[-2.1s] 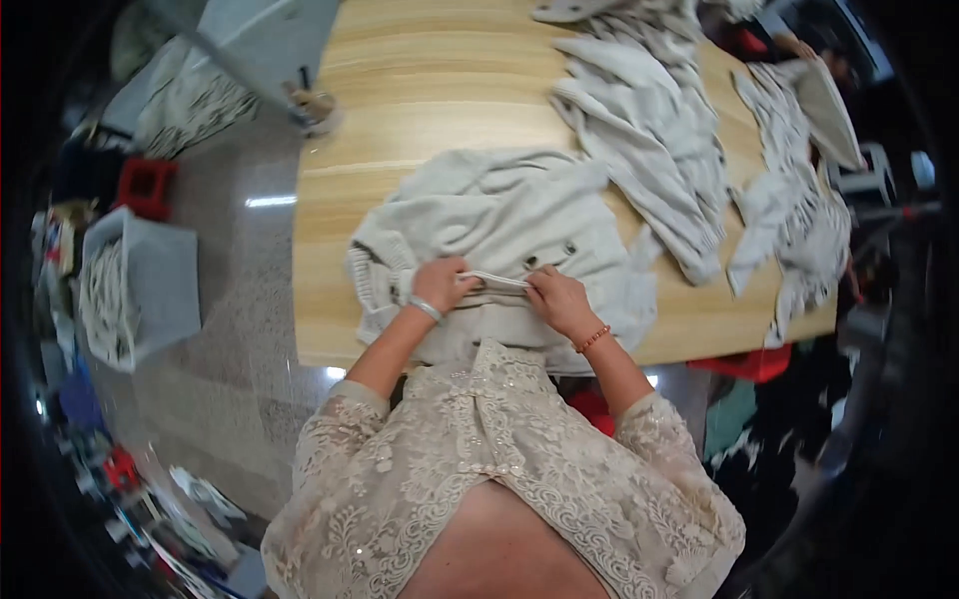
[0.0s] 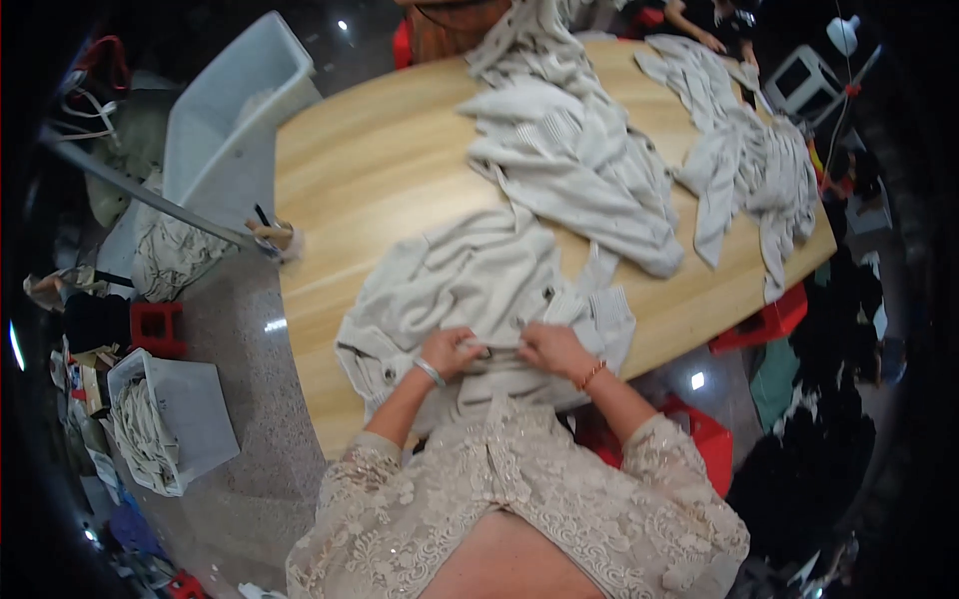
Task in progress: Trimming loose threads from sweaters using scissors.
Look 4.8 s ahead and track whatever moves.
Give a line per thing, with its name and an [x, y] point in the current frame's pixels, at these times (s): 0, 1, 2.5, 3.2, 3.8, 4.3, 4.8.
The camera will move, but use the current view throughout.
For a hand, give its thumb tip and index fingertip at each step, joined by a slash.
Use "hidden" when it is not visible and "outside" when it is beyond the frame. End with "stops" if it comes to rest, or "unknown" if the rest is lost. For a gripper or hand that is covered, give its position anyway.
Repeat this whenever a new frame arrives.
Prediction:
light grey knit cardigan with dark buttons: [479, 311] [494, 309] [500, 305] [501, 310] [503, 320] [495, 313] [479, 306]
left hand: [481, 349]/[473, 344] [503, 311]/[504, 313] [487, 336]/[497, 328] [480, 342]/[489, 340] [490, 334]/[495, 328] [537, 329]/[533, 330] [540, 335]/[543, 334]
right hand: [522, 351]/[529, 345] [515, 338]/[515, 322] [506, 342]/[506, 338] [504, 355]/[497, 351] [546, 356]/[549, 355] [542, 351]/[548, 342] [544, 347]/[549, 327]

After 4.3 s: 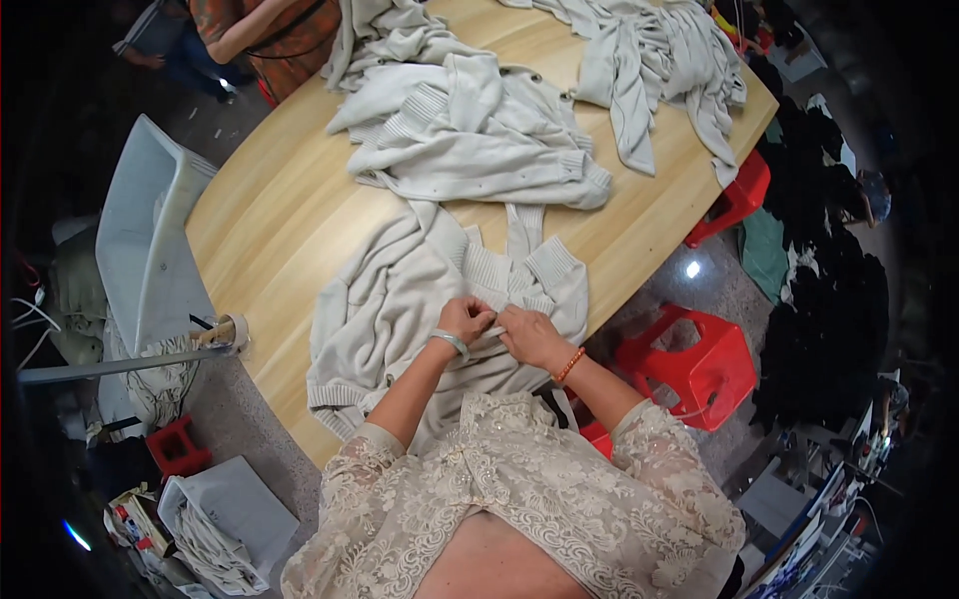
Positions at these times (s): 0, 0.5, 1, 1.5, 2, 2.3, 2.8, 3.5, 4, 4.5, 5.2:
light grey knit cardigan with dark buttons: [442, 317] [422, 318] [422, 315] [423, 313] [423, 318] [419, 321] [428, 329] [402, 350] [406, 349] [360, 310] [416, 344]
left hand: [491, 315]/[488, 317] [492, 322]/[496, 319] [482, 328]/[487, 319] [471, 333]/[480, 328] [469, 333]/[473, 332] [460, 327]/[464, 328] [437, 376]/[423, 344] [469, 406]/[470, 371] [512, 393]/[495, 329] [194, 229]/[212, 217] [378, 406]/[358, 388]
right hand: [502, 336]/[504, 325] [500, 333]/[498, 312] [503, 326]/[492, 319] [497, 337]/[484, 333] [470, 345]/[481, 343] [477, 338]/[470, 331] [498, 304]/[481, 295] [455, 374]/[437, 328] [497, 279]/[489, 238] [469, 265]/[463, 245] [502, 311]/[491, 277]

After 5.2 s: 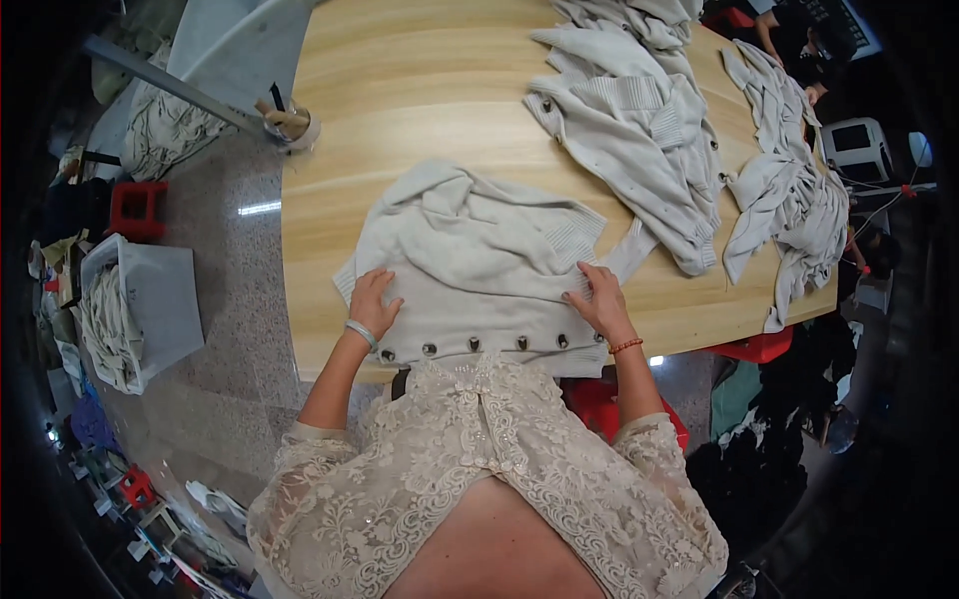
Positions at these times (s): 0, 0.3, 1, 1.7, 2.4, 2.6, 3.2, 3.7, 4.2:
light grey knit cardigan with dark buttons: [479, 270] [474, 273] [485, 277] [469, 267] [480, 269] [486, 263] [481, 253] [480, 252] [473, 248]
left hand: [396, 298]/[392, 270] [382, 303]/[367, 269] [374, 321]/[350, 295] [343, 248]/[320, 234] [375, 342]/[372, 334] [353, 306]/[353, 295] [359, 228]/[356, 236] [368, 220]/[372, 224] [368, 212]/[366, 214]
right hand: [571, 296]/[582, 263] [570, 304]/[577, 273] [588, 313]/[603, 309] [605, 223]/[620, 205] [585, 336]/[590, 322] [613, 303]/[611, 289] [588, 215]/[585, 219] [583, 211]/[580, 209] [576, 197]/[574, 196]

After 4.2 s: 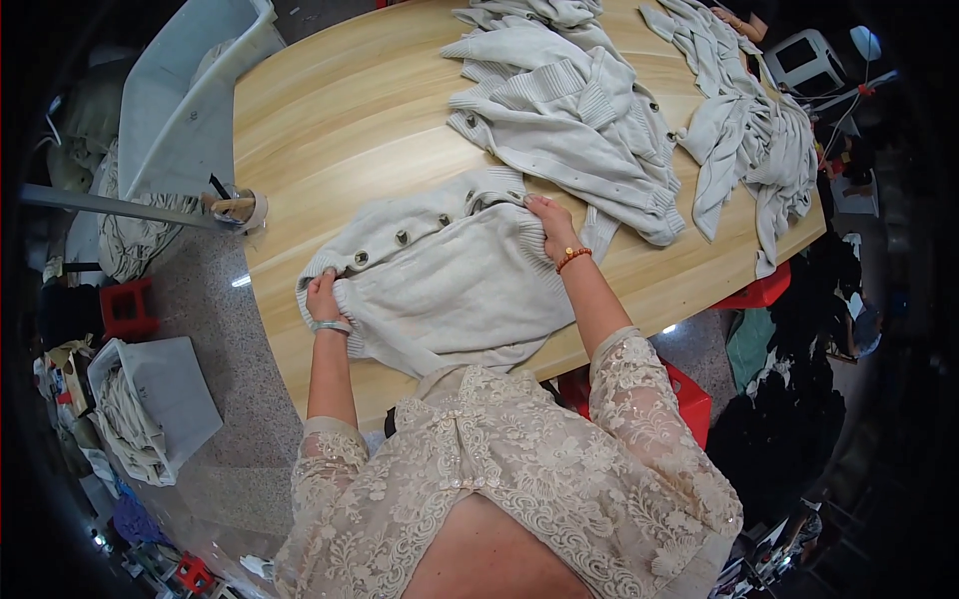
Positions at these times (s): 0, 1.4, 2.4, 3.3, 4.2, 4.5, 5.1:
light grey knit cardigan with dark buttons: [437, 277] [451, 292] [450, 288] [454, 284] [457, 268] stops
left hand: [331, 269]/[330, 271] [353, 319]/[343, 318] [369, 349]/[359, 339] [382, 353]/[380, 354] [368, 325]/[360, 331] [365, 337]/[361, 343] [373, 352]/[362, 332]
right hand: [525, 199]/[523, 198] [521, 277]/[534, 271] [636, 283]/[644, 287] [391, 353]/[400, 350] [386, 351]/[382, 339] [380, 348]/[373, 329] [385, 348]/[385, 335]

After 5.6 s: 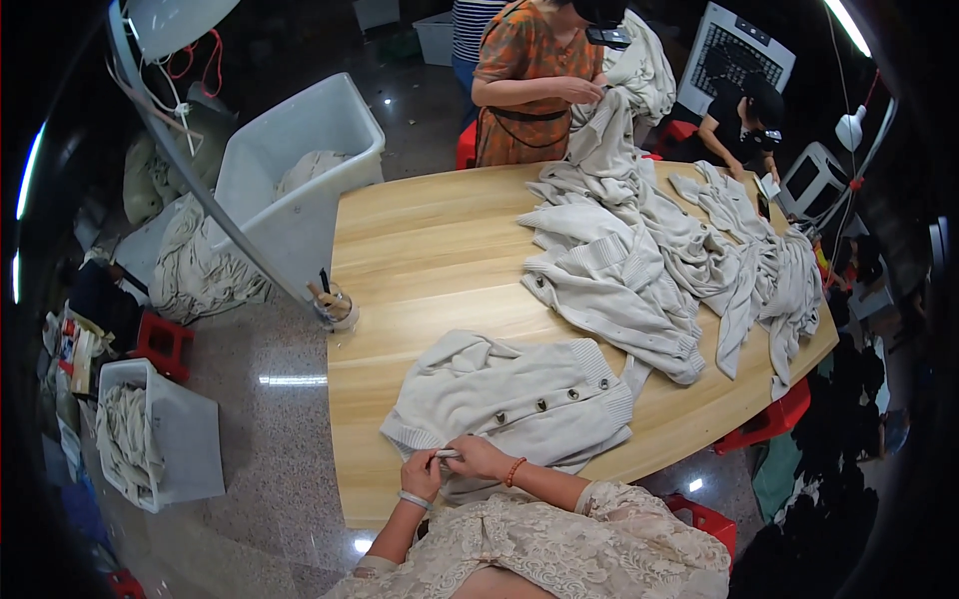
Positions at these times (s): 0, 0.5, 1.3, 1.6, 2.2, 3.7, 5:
left hand: [437, 458]/[437, 451] [437, 454]/[437, 452] [424, 457]/[427, 455] [463, 471]/[461, 446] [460, 460]/[462, 448] [470, 452]/[471, 447] [503, 441]/[501, 442]
right hand: [451, 462]/[449, 452] [461, 458]/[452, 451] [458, 461]/[461, 456] [473, 462]/[473, 458] [480, 465]/[483, 460] [491, 454]/[482, 450] [512, 454]/[511, 446]

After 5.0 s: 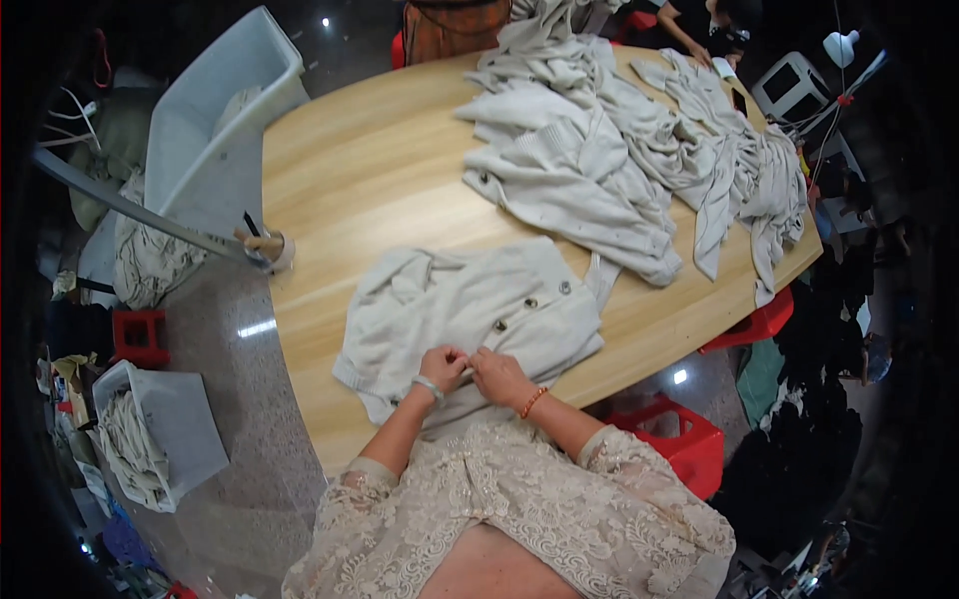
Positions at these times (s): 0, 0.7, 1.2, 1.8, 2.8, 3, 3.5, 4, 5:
light grey knit cardigan with dark buttons: [468, 326] [463, 322] [459, 327] [453, 339] [463, 337] stops
left hand: [465, 359]/[464, 360] [465, 370]/[468, 358] [458, 376]/[464, 370] [442, 371]/[439, 361] [471, 349]/[472, 351] [472, 350]/[471, 352] [476, 354]/[475, 354] [474, 373]/[479, 364] [454, 370]/[460, 367]
right hand: [475, 373]/[473, 365] [477, 370]/[475, 362] [484, 373]/[474, 372] [493, 372]/[493, 366] [481, 370]/[485, 354] [479, 372]/[481, 355] [489, 376]/[490, 365] [483, 377]/[487, 366] [482, 376]/[476, 373]

